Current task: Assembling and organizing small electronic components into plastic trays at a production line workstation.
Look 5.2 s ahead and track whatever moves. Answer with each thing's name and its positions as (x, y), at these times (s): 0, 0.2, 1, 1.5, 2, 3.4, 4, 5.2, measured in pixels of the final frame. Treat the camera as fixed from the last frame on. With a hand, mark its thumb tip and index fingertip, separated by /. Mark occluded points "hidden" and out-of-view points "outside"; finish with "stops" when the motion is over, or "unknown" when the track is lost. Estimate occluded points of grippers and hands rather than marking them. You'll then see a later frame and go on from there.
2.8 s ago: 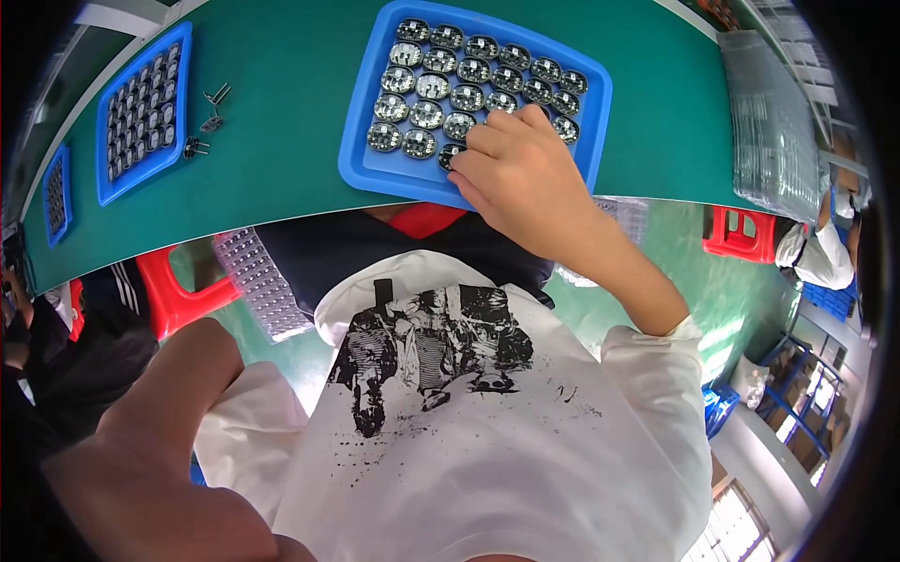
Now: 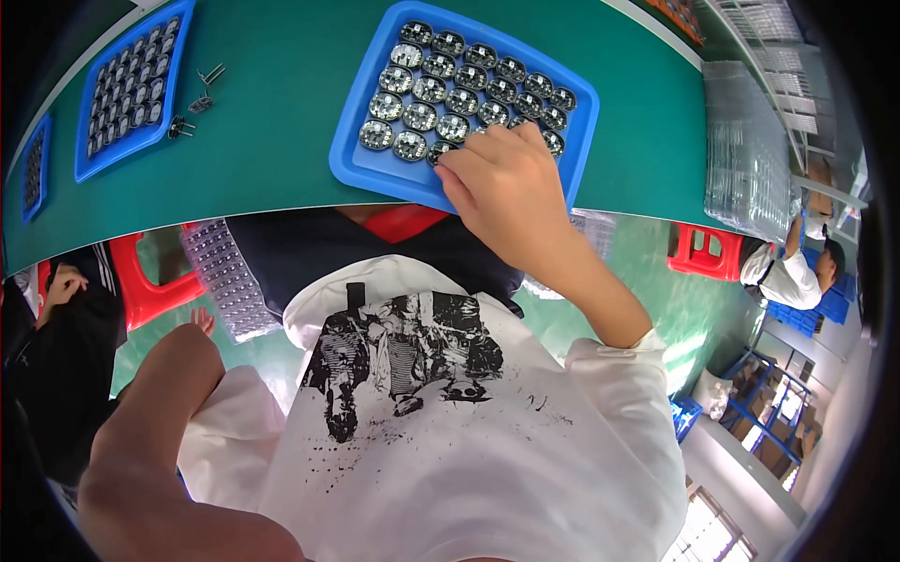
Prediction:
left hand: (144, 557)/(146, 561) (242, 540)/outside (659, 263)/(724, 244) (300, 534)/(379, 550) (436, 197)/(449, 175) (446, 193)/(455, 170) (445, 185)/(454, 167) (467, 154)/(478, 137)
right hand: (430, 177)/(436, 174) (435, 174)/(440, 172) (392, 201)/(392, 194) (514, 114)/(510, 99) (512, 110)/(514, 97) (479, 129)/(485, 116) (484, 101)/(488, 89) (528, 93)/(531, 82)

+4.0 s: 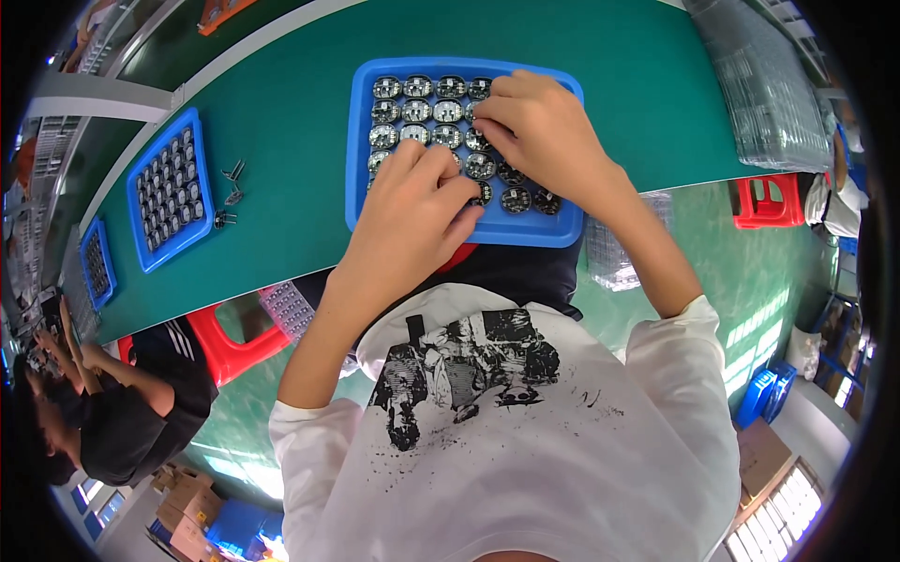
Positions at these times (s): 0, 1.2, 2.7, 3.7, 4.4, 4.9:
left hand: (468, 212)/(470, 194) (480, 179)/(484, 162) (505, 179)/(507, 172) (515, 222)/(511, 211) (497, 209)/(493, 203) (505, 211)/(498, 205)
right hand: (485, 124)/(485, 112) (521, 105)/(521, 94) (546, 103)/(547, 95) (557, 164)/(562, 158) (545, 188)/(554, 173) (544, 188)/(547, 181)

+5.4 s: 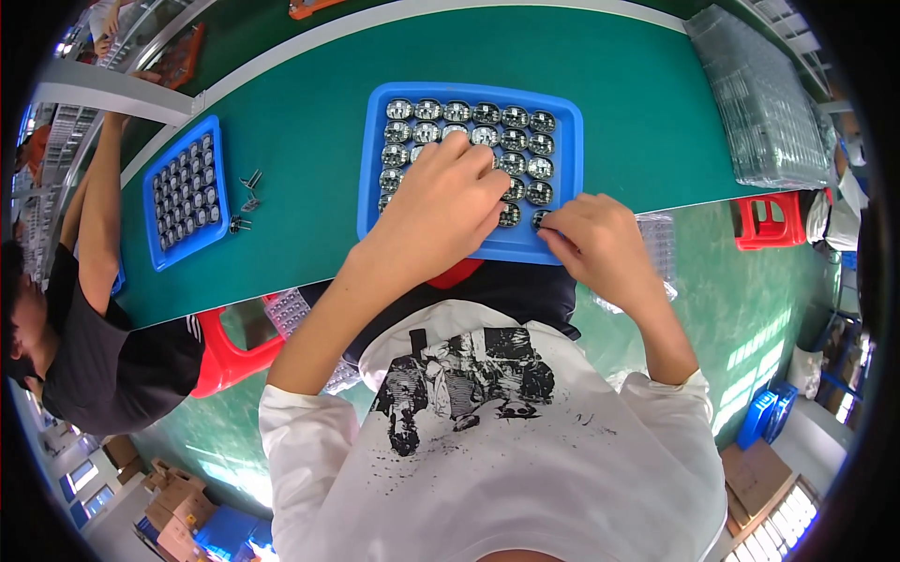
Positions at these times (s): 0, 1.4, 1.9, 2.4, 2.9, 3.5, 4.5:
blue tray of shiny reflector cups: (470, 166) (470, 166) (474, 164) (466, 106) outside outside (145, 167)
blue tray of grey round components: (186, 192) (186, 192) (186, 192) (186, 192) (186, 192) (186, 192) (211, 187)
left hand: (494, 208)/(494, 193) (435, 230)/(425, 211) (416, 220)/(392, 197) (373, 149)/(382, 136) outside/(377, 8) outside (158, 236)/(164, 234)
right hand: (546, 237)/(550, 227) (504, 220)/(523, 210) (574, 215)/(587, 235) (572, 130)/(583, 152) outside outside (291, 199)/(301, 192)

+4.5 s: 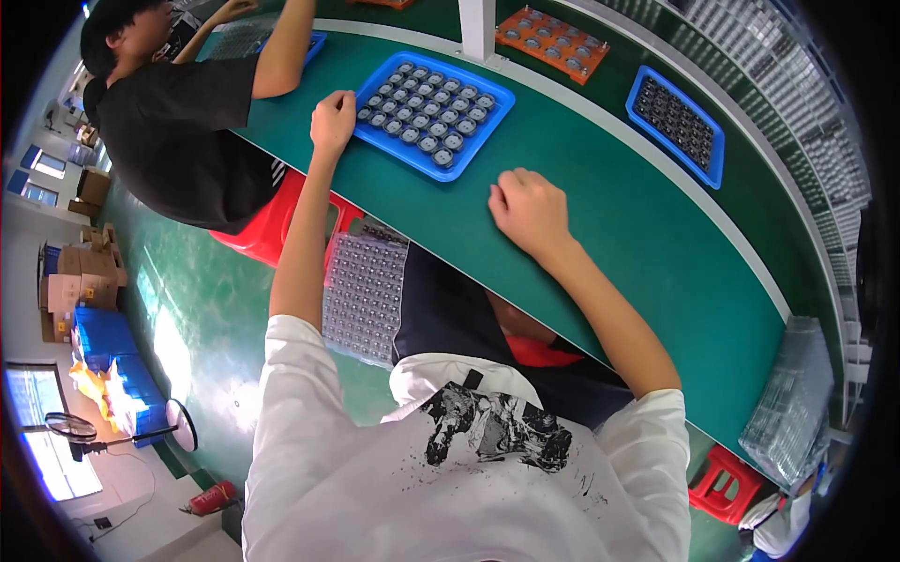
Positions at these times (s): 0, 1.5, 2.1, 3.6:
blue tray of grey round components: (426, 111) (396, 124) stops
bunch of metal screws: hidden (259, 176) (237, 168) (318, 157)
clear plastic tray of small components: (366, 296) (328, 277) (340, 286) (306, 279)
left hand: (347, 93)/(348, 96) (320, 283)/(311, 291) (321, 274)/(307, 290) (297, 279)/(282, 290)
right hand: (495, 188)/(509, 192) (268, 155)/(276, 165) (242, 157)/(249, 160) (313, 159)/(328, 164)

